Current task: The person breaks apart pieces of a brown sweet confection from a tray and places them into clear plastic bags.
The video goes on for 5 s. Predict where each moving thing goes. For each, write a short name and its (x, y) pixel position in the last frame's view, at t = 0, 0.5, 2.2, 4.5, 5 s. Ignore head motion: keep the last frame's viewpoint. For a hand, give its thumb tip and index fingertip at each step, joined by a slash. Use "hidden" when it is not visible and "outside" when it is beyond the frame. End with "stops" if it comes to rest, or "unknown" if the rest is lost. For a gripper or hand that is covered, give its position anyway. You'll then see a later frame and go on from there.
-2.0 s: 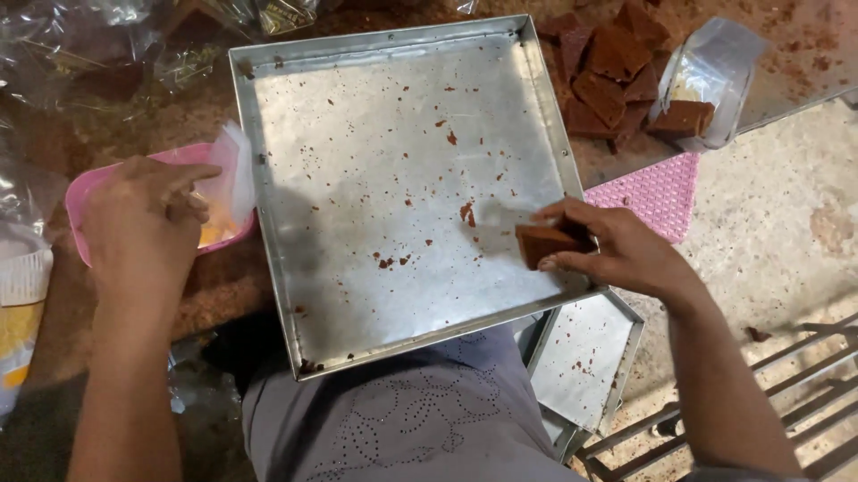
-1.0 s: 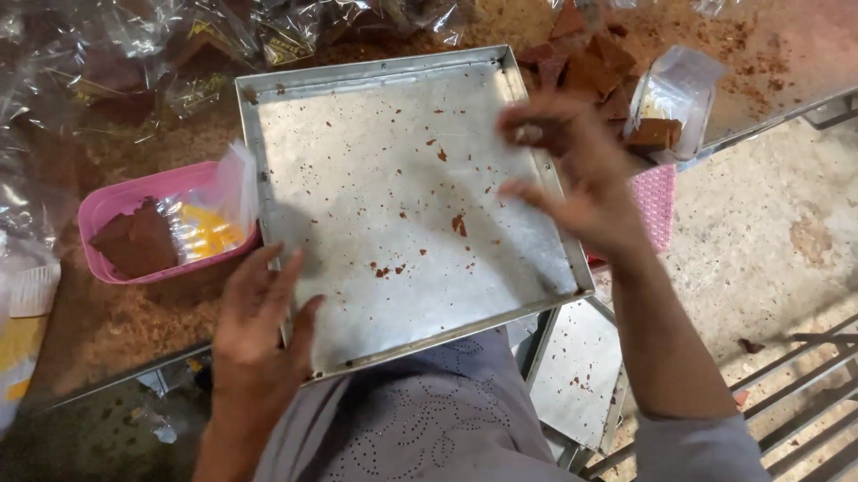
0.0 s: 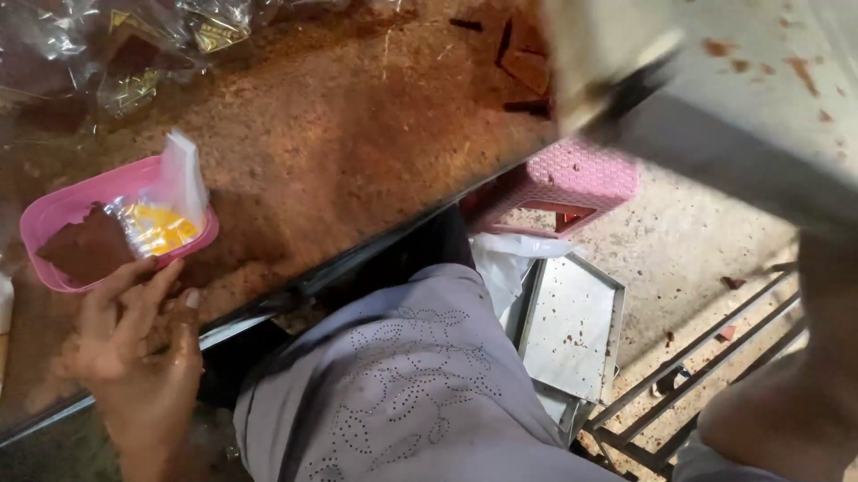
empty square metal tray: (603, 262) (740, 310) (571, 334) (577, 325) (577, 325)
left hand: (183, 290)/(171, 262) (183, 281)/(188, 249) unknown

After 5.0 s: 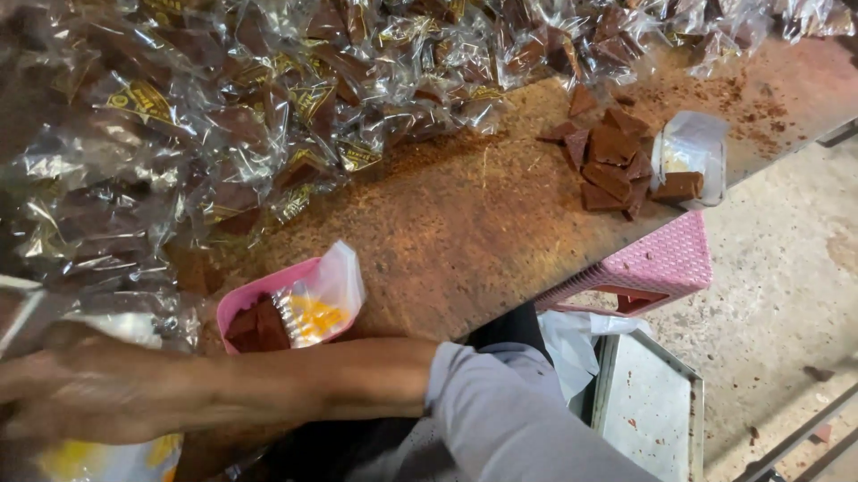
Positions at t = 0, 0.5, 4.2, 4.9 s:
metal tray of brown confection: (13, 311) (334, 261) (481, 271) (481, 271)
right hand: (23, 397)/(20, 416) (610, 329)/(583, 285) (526, 288)/(523, 261) (555, 292)/(525, 266)

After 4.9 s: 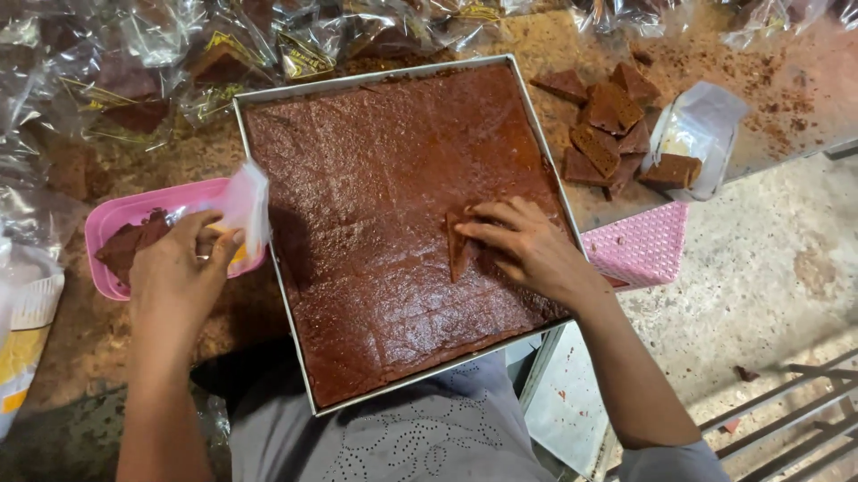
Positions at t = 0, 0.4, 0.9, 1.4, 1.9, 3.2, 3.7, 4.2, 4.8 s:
brown confection triangle: (459, 245) (459, 245) (459, 245) (459, 245) (453, 241) (450, 248) (623, 90) hidden hidden
brown confection triangle: (488, 242) (488, 242) (494, 241) (507, 224) (473, 237) (452, 238) (631, 81) hidden hidden
left hand: (238, 235)/(220, 215) (264, 229)/(233, 202) (276, 235)/(230, 186) (235, 230)/(218, 220) (239, 229)/(229, 227) (241, 233)/(231, 217) (233, 235)/(228, 219) (233, 246)/(240, 215) (238, 241)/(237, 214)
right hand: (488, 261)/(458, 226) (498, 253)/(471, 202) (483, 252)/(482, 222) (515, 231)/(517, 211) (471, 240)/(479, 218) (465, 256)/(456, 237) (639, 79)/(647, 61) (507, 81)/(515, 79) (275, 126)/(269, 119)

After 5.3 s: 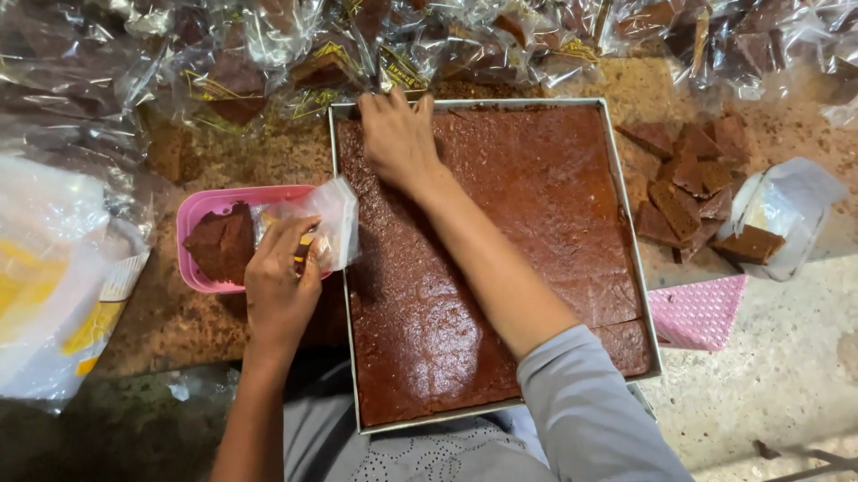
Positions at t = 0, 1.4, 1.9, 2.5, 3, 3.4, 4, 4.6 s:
brown confection triangle: (382, 114) (423, 197) (424, 202) (507, 231) (517, 225) stops
left hand: (311, 245)/(315, 218) (318, 247)/(319, 229) (322, 239)/(318, 227) (317, 246)/(314, 234) (301, 258)/(310, 239) (305, 255)/(309, 238) (319, 251)/(317, 238) (319, 247)/(317, 233)
right hand: (379, 120)/(364, 112) (434, 198)/(431, 194) (437, 233)/(444, 210) (554, 240)/(553, 222) (647, 310)/(648, 302) (624, 324)/(638, 315) (565, 117)/(597, 118) (578, 108)/(604, 113)

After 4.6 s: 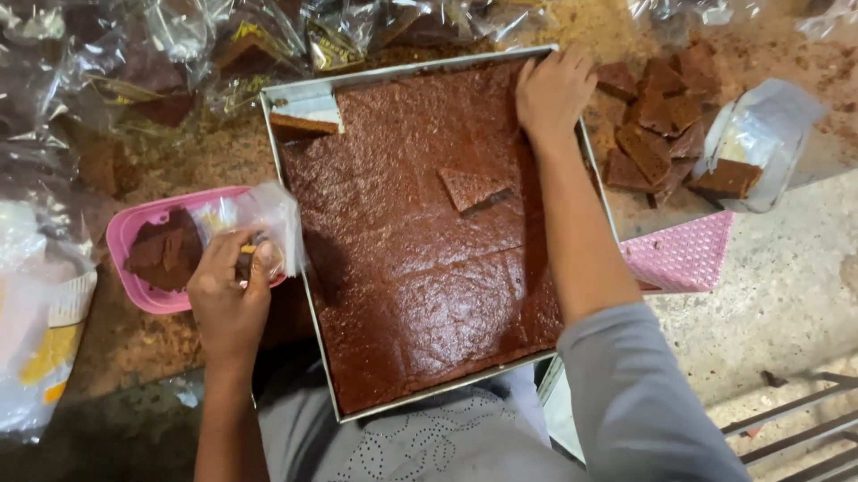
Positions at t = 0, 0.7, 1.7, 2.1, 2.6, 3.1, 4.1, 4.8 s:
brown confection triangle: (539, 74) (530, 156) (534, 230) hidden hidden hidden hidden hidden
clear plastic bag with gold print: hidden (240, 257) (524, 230) hidden hidden hidden hidden hidden
brown confection triangle: hidden hidden hidden (526, 82) (494, 198) (505, 228) (519, 287) hidden
clear plastic bag with gold print: hidden hidden hidden hidden hidden (270, 251) (508, 290) hidden
brown confection triangle: hidden hidden hidden (497, 78) (463, 208) (455, 234) (455, 234) (500, 239)
left hand: (264, 242)/(261, 229) (249, 267)/(254, 220) (329, 241)/(322, 213) (268, 235)/(266, 211) (277, 234)/(259, 228) (267, 263)/(277, 226) (304, 228)/(329, 193) (247, 231)/(261, 210)
right hand: (532, 58)/(560, 59) (545, 172)/(550, 144) (540, 234)/(520, 253) (518, 96)/(545, 99) (498, 199)/(497, 184) (531, 219)/(529, 205) (501, 316)/(505, 320) (497, 250)/(533, 222)

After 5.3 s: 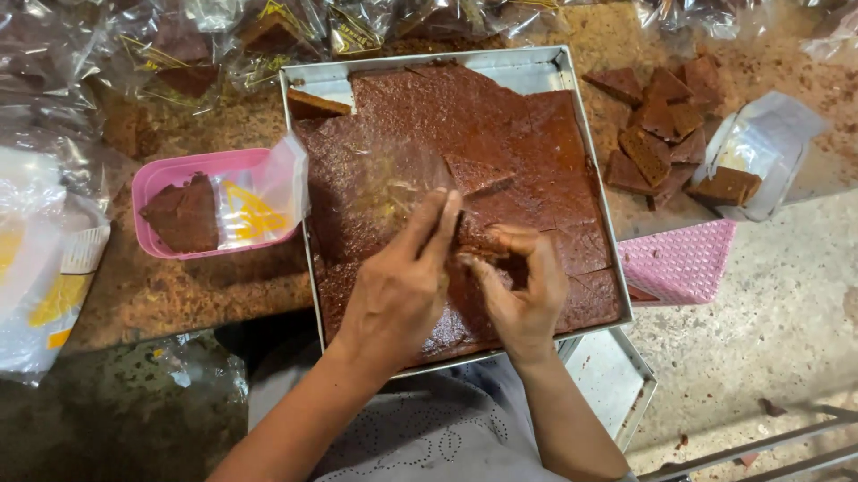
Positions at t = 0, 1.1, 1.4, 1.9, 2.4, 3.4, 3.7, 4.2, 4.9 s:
brown confection triangle: hidden (593, 143) (608, 207) (519, 236) (539, 255) (546, 231) hidden hidden hidden
clear plastic bag with gold print: hidden hidden (283, 198) (382, 183) (385, 191) (546, 237) hidden hidden hidden
brown confection triangle: hidden (549, 140) (540, 206) (464, 240) (472, 252) (443, 268) (438, 269) (460, 249) (642, 64)
clear plastic bag with gold print: hidden hidden hidden hidden hidden hidden hidden (288, 179) (637, 49)
left hand: (433, 252)/(460, 198) (260, 198)/(274, 188) (281, 207)/(297, 182) (401, 258)/(418, 205) (402, 255)/(416, 210) (277, 162)/(291, 135) (283, 192)/(285, 170) (289, 211)/(312, 168) (315, 215)/(335, 201)
right hand: (481, 253)/(502, 236) (574, 163)/(599, 135) (603, 218)/(629, 205) (519, 239)/(539, 218) (568, 254)/(560, 241) (543, 257)/(526, 230) (486, 305)/(416, 275) (495, 257)/(472, 226) (642, 94)/(750, 8)

